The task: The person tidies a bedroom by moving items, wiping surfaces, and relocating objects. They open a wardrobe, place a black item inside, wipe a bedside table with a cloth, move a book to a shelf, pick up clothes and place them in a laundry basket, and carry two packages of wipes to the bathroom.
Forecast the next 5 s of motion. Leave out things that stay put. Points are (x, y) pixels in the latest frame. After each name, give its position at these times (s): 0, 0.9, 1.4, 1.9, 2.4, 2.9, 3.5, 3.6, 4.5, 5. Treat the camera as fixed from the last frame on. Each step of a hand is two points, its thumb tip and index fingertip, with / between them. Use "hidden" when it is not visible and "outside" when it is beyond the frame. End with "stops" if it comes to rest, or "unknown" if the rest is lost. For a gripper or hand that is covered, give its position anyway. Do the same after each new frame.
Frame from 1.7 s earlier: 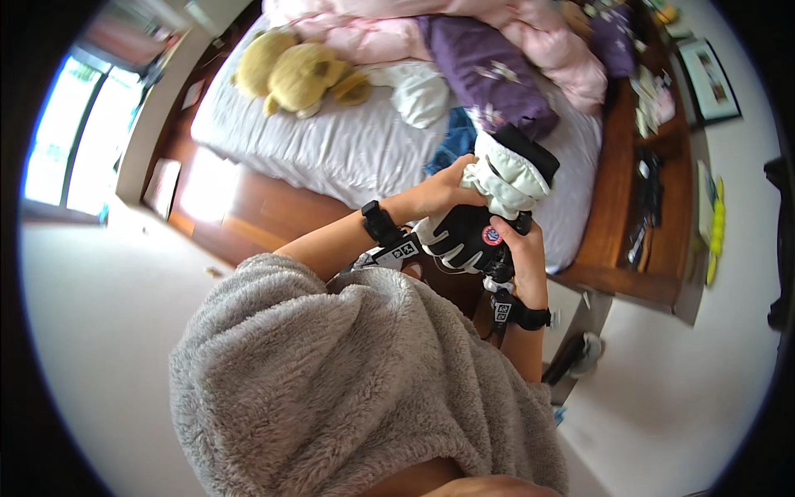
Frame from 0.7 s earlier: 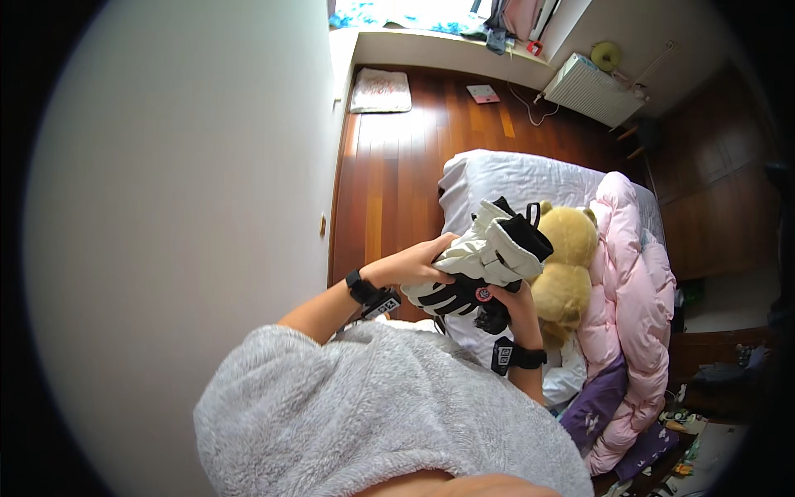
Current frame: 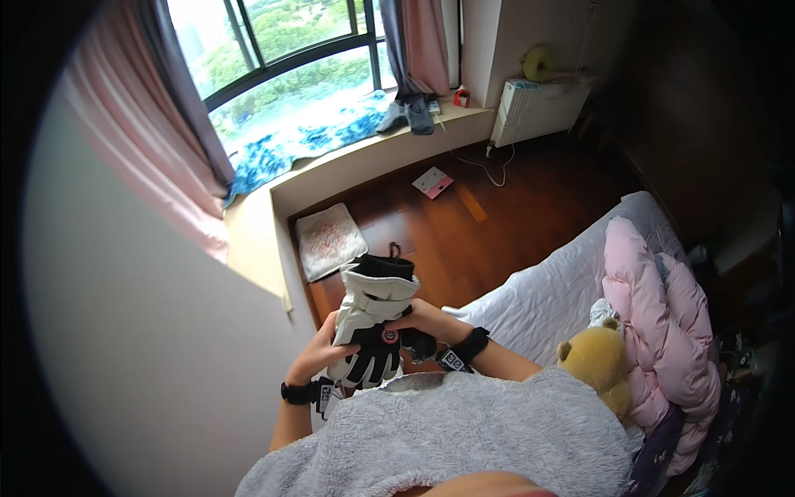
white and black ski gloves: (371, 321) (553, 156) (602, 132) (646, 155) (676, 158) (695, 185) (708, 196) (711, 200) (711, 199) (693, 200)
small black handheld item: (419, 344) (547, 148) (600, 118) (644, 137) (674, 143) (694, 167) (710, 178) (712, 182) (717, 190) (700, 196)
wooden sliding wardrobe door: (711, 174) (711, 174) (711, 174) (711, 174) (711, 174) (711, 174) (705, 151) (703, 152) (695, 133) (690, 122)
left hand: (359, 350)/(353, 312) (484, 92)/(492, 91) (551, 75)/(550, 76) (629, 90)/(631, 90) (658, 103)/(662, 100) (704, 150)/(711, 153) (721, 180)/(722, 182) (721, 181)/(722, 182) (709, 158)/(711, 160) (701, 146)/(703, 147)
right hand: (388, 330)/(377, 316) (562, 140)/(556, 139) (609, 115)/(606, 115) (652, 139)/(649, 139) (682, 144)/(680, 147) (701, 172)/(700, 173) (716, 184)/(713, 186) (718, 189)/(716, 189) (720, 192)/(717, 192) (702, 195)/(700, 196)

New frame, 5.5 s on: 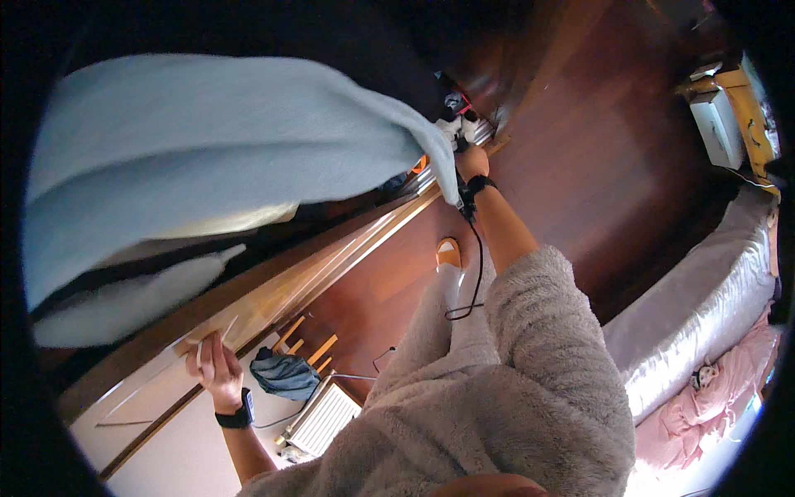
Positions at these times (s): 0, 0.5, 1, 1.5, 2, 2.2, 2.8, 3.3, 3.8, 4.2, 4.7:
white and black ski gloves: (457, 127) (454, 87) (399, 54) hidden hidden hidden (413, 92) stops
small black handheld item: hidden hidden hidden (362, 65) (304, 22) (312, 32) (455, 152) (480, 111) (517, 41) (577, 7) outside
wooden sliding wardrobe door: (224, 335) (219, 207) (232, 124) (225, 77) (210, 65) (216, 69) (234, 59) (225, 76) (225, 110) (214, 118) (235, 107)
left hand: (217, 345)/(215, 333) (205, 284)/(197, 271) (227, 92)/(225, 81) (263, 51)/(265, 41) (276, 54)/(275, 38) (276, 55)/(261, 36) (294, 35)/(284, 17) (294, 35)/(281, 23) (301, 56)/(289, 56) (282, 61)/(279, 63) (302, 45)/(291, 50)
right hand: (457, 155)/(463, 152) (445, 85)/(449, 78) (402, 49)/(404, 45) (363, 69)/(361, 59) (300, 7)/(301, 2) (311, 17)/(309, 11) (457, 131)/(483, 128) (495, 101)/(498, 101) (521, 38)/(524, 32) outside/(570, 3) outside

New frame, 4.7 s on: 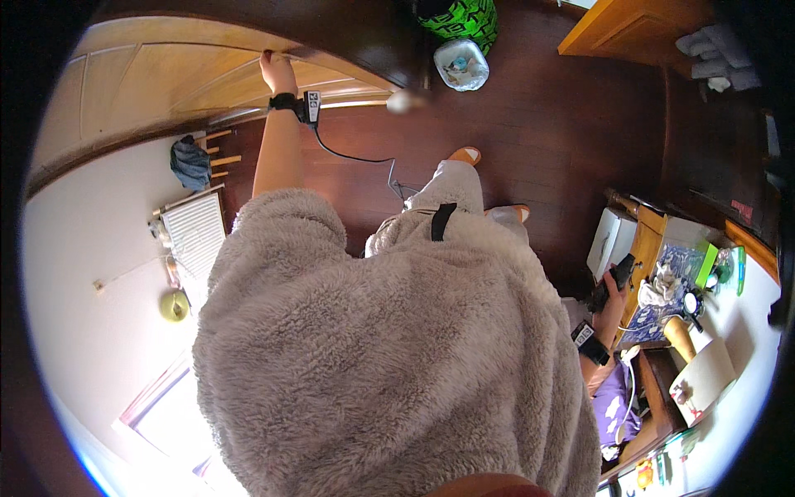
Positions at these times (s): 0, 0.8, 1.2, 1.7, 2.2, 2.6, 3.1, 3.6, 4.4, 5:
small black handheld item: (610, 283) (535, 202) (415, 146) (400, 123) (395, 114) (397, 117) (385, 105) (408, 119) (477, 332) (601, 373)
wooden sliding wardrobe door: (199, 75) (194, 63) (212, 72) (220, 114) (213, 111) (210, 106) (191, 128) (205, 107) (338, 254) hidden
left hand: (283, 51)/(271, 46) (315, 62)/(295, 57) (320, 68)/(322, 58) (344, 111)/(356, 101) (332, 113)/(350, 100) (315, 124)/(329, 105) (276, 135)/(281, 116) (301, 119)/(309, 101) (413, 184)/(417, 156) (674, 314)/(685, 305)
right hand: (609, 272)/(612, 263) (537, 182)/(536, 185) (417, 132)/(416, 131) (410, 118)/(412, 112) (398, 111)/(416, 101) (400, 116)/(415, 103) (393, 91)/(391, 83) (410, 120)/(414, 115) (490, 330)/(489, 326) (603, 375)/(607, 367)

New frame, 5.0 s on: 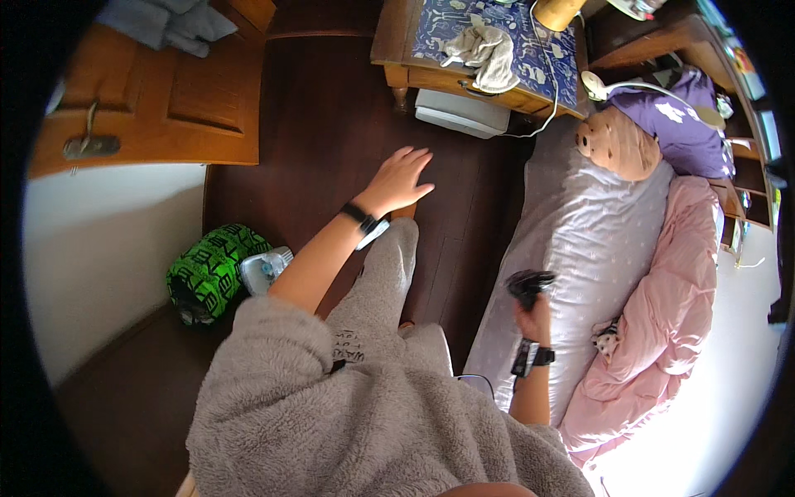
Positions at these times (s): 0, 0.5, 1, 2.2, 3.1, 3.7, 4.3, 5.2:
small black handheld item: (528, 287) (532, 160) (516, 106) hidden hidden hidden hidden hidden
wooden nightstand drawer: (478, 92) (475, 84) (490, 88) (487, 93) (502, 55) (502, 55) hidden hidden
beige cleaning cloth: (484, 55) (484, 55) (484, 55) (484, 55) (445, 55) (581, 263) (485, 491) outside
left hand: (429, 184)/(428, 152) (479, 95)/(485, 75) (489, 145)/(480, 130) (494, 105)/(489, 105) (462, 48)/(468, 27) (609, 296)/(621, 281) outside outside
right hand: (535, 282)/(526, 273) (540, 147)/(531, 151) (525, 101)/(524, 96) (548, 133)/(560, 115) (571, 304)/(584, 295) (445, 469)/(450, 467) outside outside

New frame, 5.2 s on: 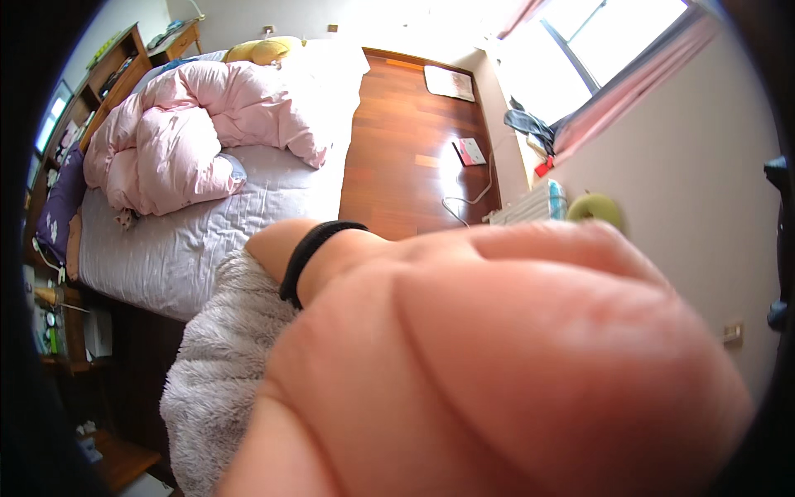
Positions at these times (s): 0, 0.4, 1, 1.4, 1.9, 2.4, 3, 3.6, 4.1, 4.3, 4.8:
beige cleaning cloth: (410, 243) (549, 193) (515, 40) (479, 1) outside outside outside outside (152, 13) (129, 34) (102, 78)
yellow massage roller stick: (106, 47) (106, 47) (106, 47) (106, 47) (106, 47) (106, 47) (106, 47) (106, 47) (106, 47) (106, 47) (121, 51)
left hand: (504, 357)/(610, 250) (567, 30)/(576, 13) (457, 42)/(451, 48) outside outside outside outside outside (150, 13)/(146, 17) (127, 33)/(123, 37) (103, 78)/(98, 85)
right hand: (530, 340)/(522, 321) (567, 189)/(556, 184) (520, 50)/(516, 48) (485, 7)/(482, 5) outside outside outside outside (160, 2)/(156, 6) (149, 14)/(145, 17) (133, 35)/(130, 38)

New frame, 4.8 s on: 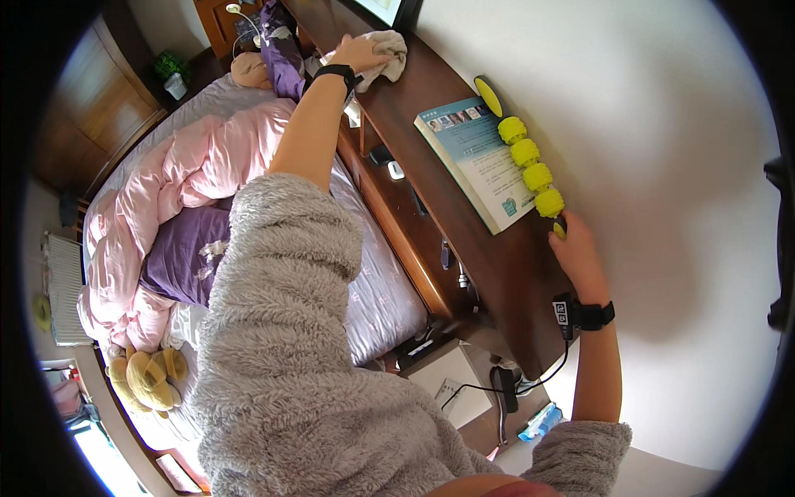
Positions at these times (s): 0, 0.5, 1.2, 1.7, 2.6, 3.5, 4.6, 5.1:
beige cleaning cloth: (379, 56) (398, 69) (409, 79) (409, 79) (407, 104) (550, 243) (402, 95) (360, 40)
yellow massage roller stick: (528, 159) (531, 192) (596, 302) (619, 387) (641, 450) outside outside (641, 490)
teal and white book: (478, 163) (478, 163) (489, 159) (489, 164) (527, 385) (524, 444) (551, 431) (545, 442)
left hand: (389, 60)/(378, 48) (399, 90)/(415, 68) (473, 118)/(449, 109) (458, 116)/(442, 109) (445, 151)/(450, 129) (528, 262)/(553, 250) (396, 108)/(416, 98) (347, 48)/(355, 39)
right hand: (553, 232)/(561, 215) (548, 282)/(553, 271) (550, 393)/(558, 384) (536, 440)/(542, 441) (544, 456)/(563, 447) outside (547, 494)/(572, 482) (552, 494)/(580, 485)

